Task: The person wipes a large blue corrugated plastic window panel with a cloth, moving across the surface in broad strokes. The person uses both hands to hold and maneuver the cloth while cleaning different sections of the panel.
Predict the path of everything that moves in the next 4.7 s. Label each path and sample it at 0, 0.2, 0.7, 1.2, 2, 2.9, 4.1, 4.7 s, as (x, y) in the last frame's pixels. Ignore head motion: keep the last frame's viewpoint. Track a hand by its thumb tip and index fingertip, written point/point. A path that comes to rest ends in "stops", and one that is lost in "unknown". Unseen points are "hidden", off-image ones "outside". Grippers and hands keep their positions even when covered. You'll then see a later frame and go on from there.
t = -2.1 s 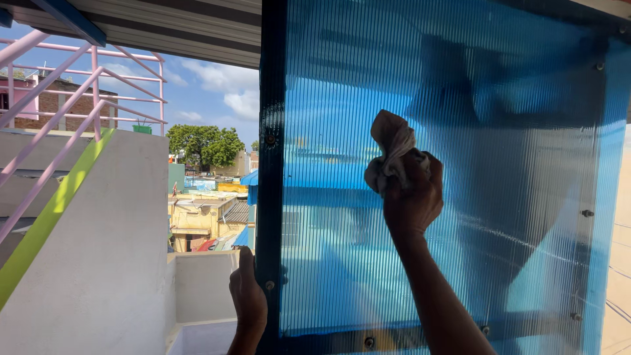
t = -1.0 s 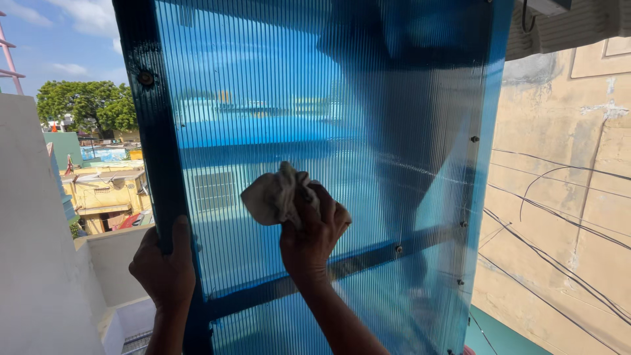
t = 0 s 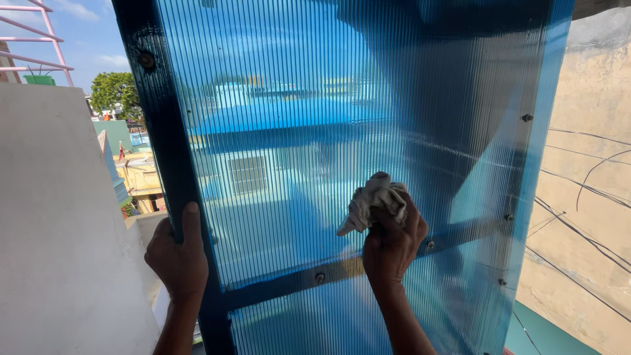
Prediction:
off-white cleaning cloth: (373, 204) (319, 191) (416, 169) (440, 184) (348, 200) (546, 253) (607, 187) (589, 240)
left hand: (191, 205)/(195, 230) (195, 206)/(198, 226) (198, 207)/(201, 242) (216, 218)/(196, 216) (331, 221)/(330, 183) (468, 228)/(474, 191) (541, 209)/(553, 168) (527, 212)/(538, 190)
right hand: (367, 219)/(362, 205) (321, 221)/(311, 202) (407, 188)/(405, 174) (419, 197)/(416, 191) (357, 220)/(355, 213) (530, 259)/(527, 253) (606, 203)/(594, 194) (588, 245)/(590, 237)

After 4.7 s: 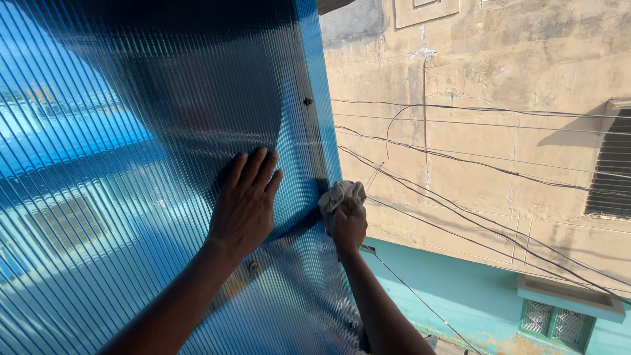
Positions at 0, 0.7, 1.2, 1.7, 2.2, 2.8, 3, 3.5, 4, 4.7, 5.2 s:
off-white cleaning cloth: (341, 200) (273, 228) (264, 226) (250, 223) (169, 283) outside outside outside outside outside outside
left hand: (272, 194)/(279, 169) (226, 249)/(240, 213) (204, 274)/(210, 243) (164, 277)/(172, 243) outside outside outside outside outside outside outside
right hand: (341, 205)/(342, 197) (273, 245)/(274, 243) (261, 242)/(267, 233) (249, 245)/(250, 237) (177, 307)/(170, 310) outside outside outside outside outside outside

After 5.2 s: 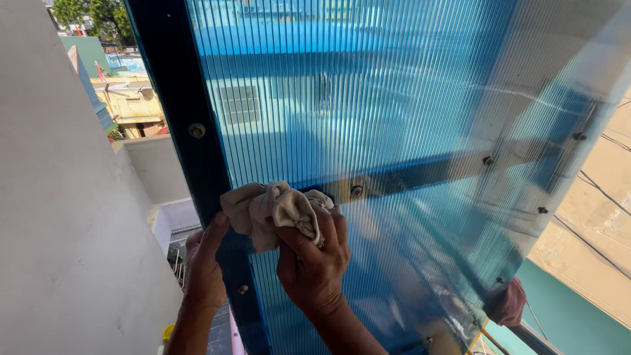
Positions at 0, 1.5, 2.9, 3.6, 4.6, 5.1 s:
off-white cleaning cloth: (276, 213) outside (278, 19) outside outside (364, 103)
left hand: (218, 222)/(237, 225) outside outside outside outside outside
right hand: (285, 228)/(275, 216) outside (270, 44)/(274, 27) outside outside (371, 106)/(391, 86)

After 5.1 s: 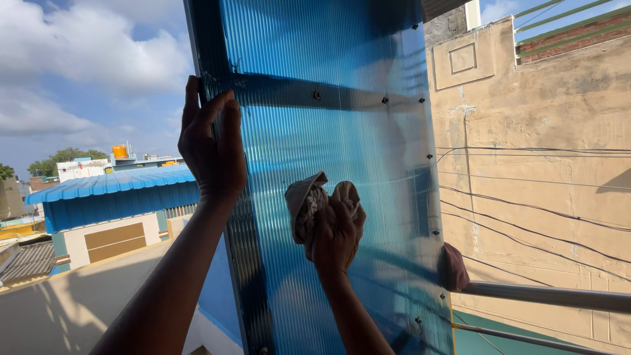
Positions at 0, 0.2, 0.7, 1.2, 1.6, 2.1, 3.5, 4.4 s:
off-white cleaning cloth: (315, 207) (286, 141) (281, 142) (263, 281) (305, 110) (395, 133) (342, 149) (262, 99)
left hand: (230, 103)/(231, 93) (239, 107)/(239, 101) (231, 110)/(223, 89) (231, 108)/(220, 85) (279, 140)/(274, 116) (308, 154)/(309, 116) (323, 125)/(320, 93) (244, 171)/(225, 119)
right hand: (323, 209)/(331, 192) (300, 130)/(300, 122) (273, 161)/(284, 131) (268, 295)/(257, 286) (298, 126)/(310, 103) (387, 132)/(391, 126) (337, 157)/(343, 144) (261, 99)/(265, 75)

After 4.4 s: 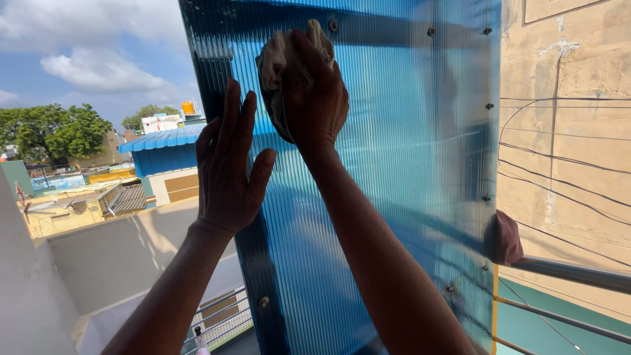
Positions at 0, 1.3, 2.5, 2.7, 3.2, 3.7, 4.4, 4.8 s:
off-white cleaning cloth: (291, 71) (300, 153) (298, 155) (299, 154) (307, 161) (396, 277) (437, 241) (325, 127)
left hand: (267, 151)/(248, 97) (280, 150)/(274, 116) (304, 160)/(297, 136) (303, 162)/(299, 133) (318, 183)/(315, 136) (313, 184)/(326, 148) (328, 180)/(342, 138) (302, 152)/(302, 107)
right hand: (289, 70)/(294, 43) (278, 184)/(287, 149) (275, 172)/(286, 152) (277, 172)/(285, 157) (285, 173)/(296, 151) (411, 255)/(411, 252) (441, 210)/(452, 202) (325, 118)/(334, 99)

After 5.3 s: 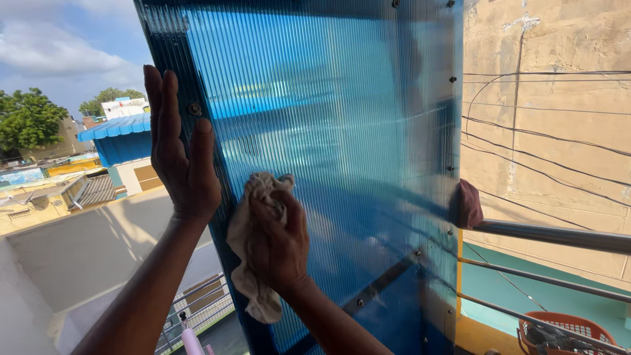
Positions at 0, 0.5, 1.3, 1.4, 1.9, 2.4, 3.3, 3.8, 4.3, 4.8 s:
off-white cleaning cloth: (256, 237) (283, 262) (315, 148) (278, 176) (260, 238) (316, 198) (325, 228) (315, 221) (326, 228) (329, 227)
left hand: (195, 126)/(169, 83) (266, 216)/(258, 161) (285, 150)/(264, 105) (277, 145)/(259, 103) (255, 156)/(241, 111) (315, 167)/(270, 143) (341, 140)/(332, 149) (304, 194)/(299, 159) (274, 184)/(281, 162) (281, 203)/(307, 193)
right hand: (258, 221)/(253, 198) (291, 255)/(285, 239) (303, 115)/(316, 99) (275, 155)/(278, 141) (266, 212)/(259, 193) (316, 140)/(304, 126) (368, 162)/(317, 166) (342, 152)/(320, 160) (330, 193)/(313, 188) (306, 211)/(345, 162)

